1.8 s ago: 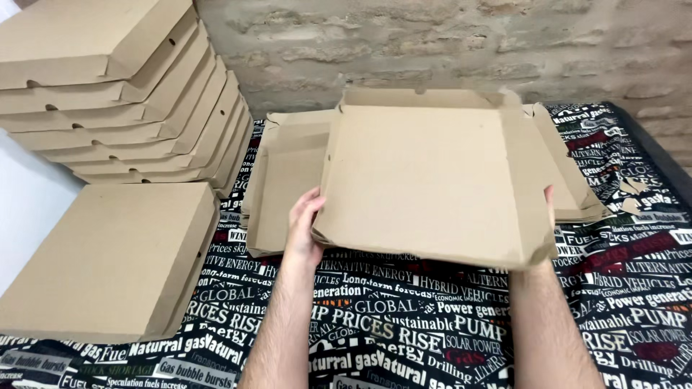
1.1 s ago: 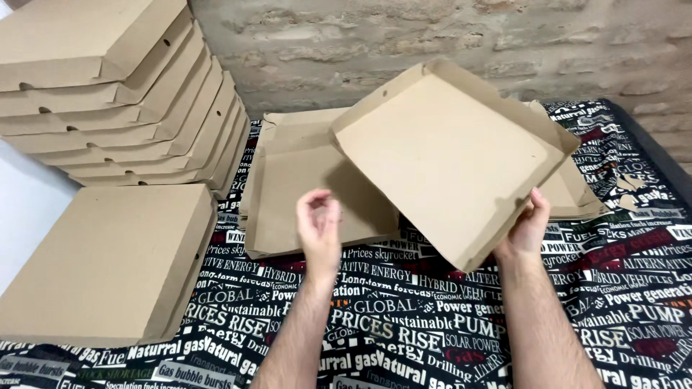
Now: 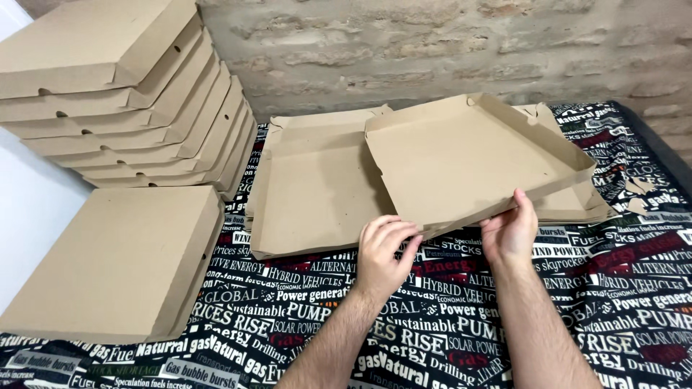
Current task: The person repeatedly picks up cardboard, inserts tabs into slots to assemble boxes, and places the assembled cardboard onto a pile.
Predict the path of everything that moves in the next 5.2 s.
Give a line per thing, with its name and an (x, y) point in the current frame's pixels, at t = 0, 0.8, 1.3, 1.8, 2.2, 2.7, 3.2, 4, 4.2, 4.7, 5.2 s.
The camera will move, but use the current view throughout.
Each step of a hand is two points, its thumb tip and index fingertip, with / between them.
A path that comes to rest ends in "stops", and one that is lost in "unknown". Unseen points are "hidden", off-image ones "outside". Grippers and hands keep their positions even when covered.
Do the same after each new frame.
cardboard pizza box lid: (476, 164) (468, 158) (464, 156) (458, 154) (462, 155) (460, 181) (456, 191) (483, 157) (484, 151) (503, 142) (544, 126)
left hand: (423, 235)/(418, 231) (401, 224)/(373, 203) (396, 225)/(375, 206) (387, 222)/(370, 204) (381, 221)/(364, 203) (357, 214)/(355, 200) (339, 204)/(347, 199) (444, 243)/(441, 243) (444, 244)/(444, 243) (410, 259)/(407, 244) (278, 267)/(266, 245)
right hand: (521, 193)/(509, 188) (518, 196)/(503, 190) (508, 198)/(505, 190) (508, 197)/(509, 190) (574, 204)/(525, 170) (588, 183)/(552, 164) (567, 192)/(549, 190) (525, 196)/(517, 186) (527, 197)/(519, 189) (544, 199)/(539, 191) (567, 178)/(570, 195)

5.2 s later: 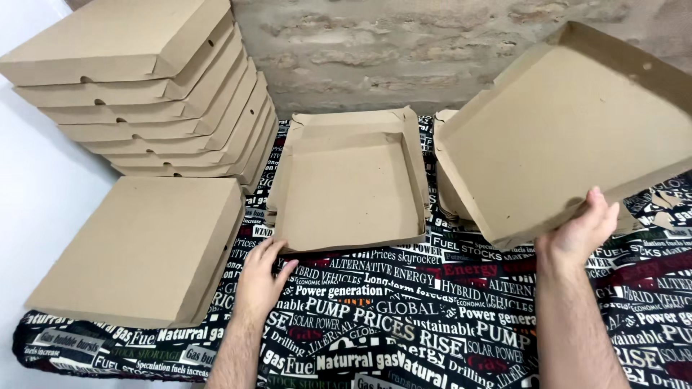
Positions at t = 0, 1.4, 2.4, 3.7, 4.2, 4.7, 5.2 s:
cardboard pizza box lid: (573, 135) (322, 130) (349, 185) stops
left hand: (296, 263)/(285, 241) (294, 259)/(285, 248) (288, 259)/(260, 233) (298, 261)/(282, 231) (283, 250)/(276, 239) (285, 251)/(277, 239) (363, 257)/(356, 226)
right hand: (595, 190)/(597, 207) (341, 147)/(349, 130) (348, 242)/(337, 223) (430, 209)/(428, 220) (417, 218)/(420, 234) (417, 218)/(424, 234) (427, 213)/(424, 230)

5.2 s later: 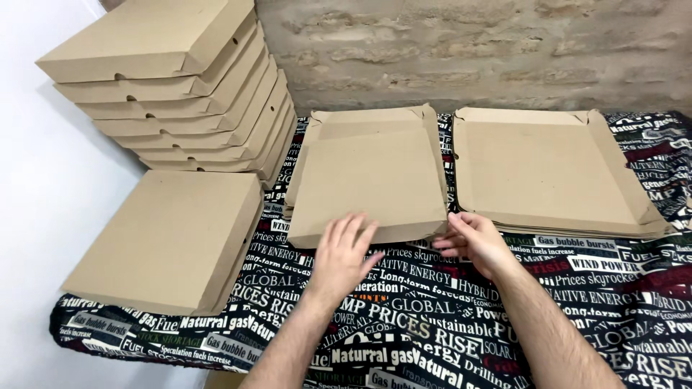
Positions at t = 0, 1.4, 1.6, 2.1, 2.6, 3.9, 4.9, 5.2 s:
cardboard pizza box lid: (370, 184) (373, 183) (368, 177) (323, 209) (158, 259) (139, 233) stops
left hand: (384, 253)/(377, 222) (403, 258)/(387, 269) (357, 227)/(372, 245) (299, 265)/(302, 262) (98, 317)/(110, 316) (393, 218)/(385, 210) (392, 222)/(379, 220) (394, 222)/(379, 220)
right hand: (449, 211)/(445, 228) (447, 217)/(450, 224) (446, 219)/(448, 225) (433, 243)/(428, 252) (429, 245)/(427, 252) (423, 253)/(425, 258) (427, 250)/(429, 255) (427, 250)/(430, 255)

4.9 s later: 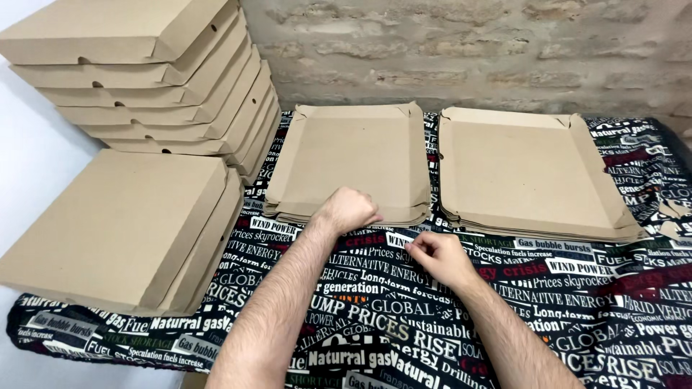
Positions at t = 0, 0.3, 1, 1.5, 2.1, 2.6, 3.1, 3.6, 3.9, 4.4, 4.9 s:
cardboard pizza box base: (351, 161) (352, 161) (356, 154) (421, 200) (428, 197) (432, 194) (410, 185) (411, 206) (418, 198) (447, 179) (457, 175)
left hand: (378, 219)/(365, 216) (379, 219)/(365, 217) (378, 195)/(382, 192) (394, 266)/(379, 229) (383, 257)/(382, 249) (401, 252)/(383, 221) (333, 235)/(320, 224) (326, 245)/(307, 239) (329, 220)/(305, 192) (411, 254)/(406, 254) (405, 251)/(399, 253)
right hand: (411, 248)/(413, 253) (411, 248)/(415, 252) (432, 225)/(432, 226) (472, 216)/(474, 198) (454, 223)/(460, 198) (447, 229)/(457, 203) (567, 225)/(547, 198) (512, 197)/(498, 207) (493, 198)/(486, 204) (483, 203)/(484, 204) (487, 204)/(488, 203)

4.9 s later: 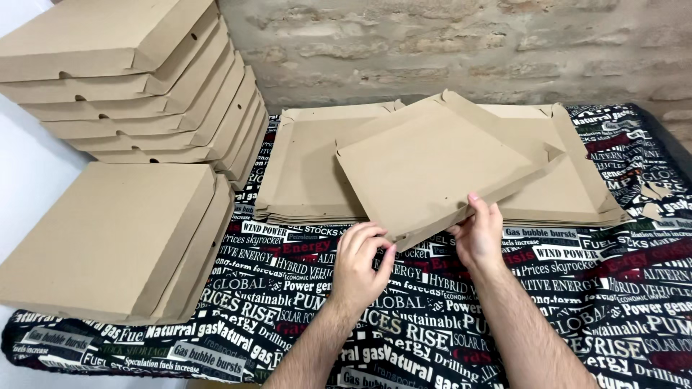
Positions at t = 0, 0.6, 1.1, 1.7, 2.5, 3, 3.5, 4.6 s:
cardboard pizza box base: (441, 170) (441, 166) (439, 168) (428, 183) (422, 180) (427, 173) (419, 163) (432, 182)
left hand: (394, 246)/(388, 248) (397, 243)/(393, 245) (406, 249)/(396, 227) (336, 236)/(332, 231) (413, 261)/(398, 252) (404, 251)/(398, 250) (364, 224)/(341, 212) (318, 216)/(313, 213)
right hand: (474, 197)/(475, 196) (469, 199)/(471, 196) (470, 199)/(471, 196) (545, 184)/(494, 180) (465, 194)/(472, 198) (463, 195)/(470, 193) (461, 201)/(468, 194) (505, 181)/(487, 189)

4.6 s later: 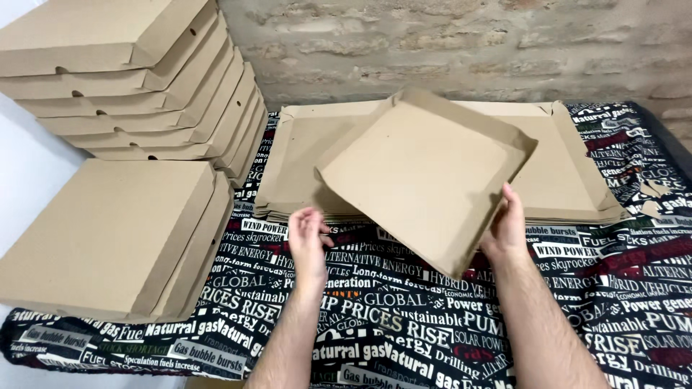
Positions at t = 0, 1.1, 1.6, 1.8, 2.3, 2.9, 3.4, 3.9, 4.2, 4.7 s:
cardboard pizza box base: (430, 179) (439, 172) (439, 162) (437, 163) (396, 189) (334, 179) stops
flat cardboard lid blank: (554, 164) (554, 164) (554, 164) (554, 164) (554, 164) (554, 164) (554, 164) (554, 164) (554, 164) (516, 161)
left hand: (316, 213)/(312, 211) (392, 245)/(391, 243) (389, 243)/(388, 243) (377, 235)/(362, 221) (349, 225)/(354, 228) (339, 222)/(335, 230) (381, 237)/(391, 250) (394, 235)/(404, 242) (400, 233)/(408, 241) (400, 242)/(402, 249)
right hand: (504, 179)/(485, 186) (482, 194)/(479, 199) (476, 194)/(477, 196) (484, 195)/(480, 198) (467, 193)/(468, 196) (464, 220)/(472, 198) (483, 218)/(488, 208) (487, 215)/(491, 207) (490, 217)/(494, 209) (483, 219)/(488, 211)

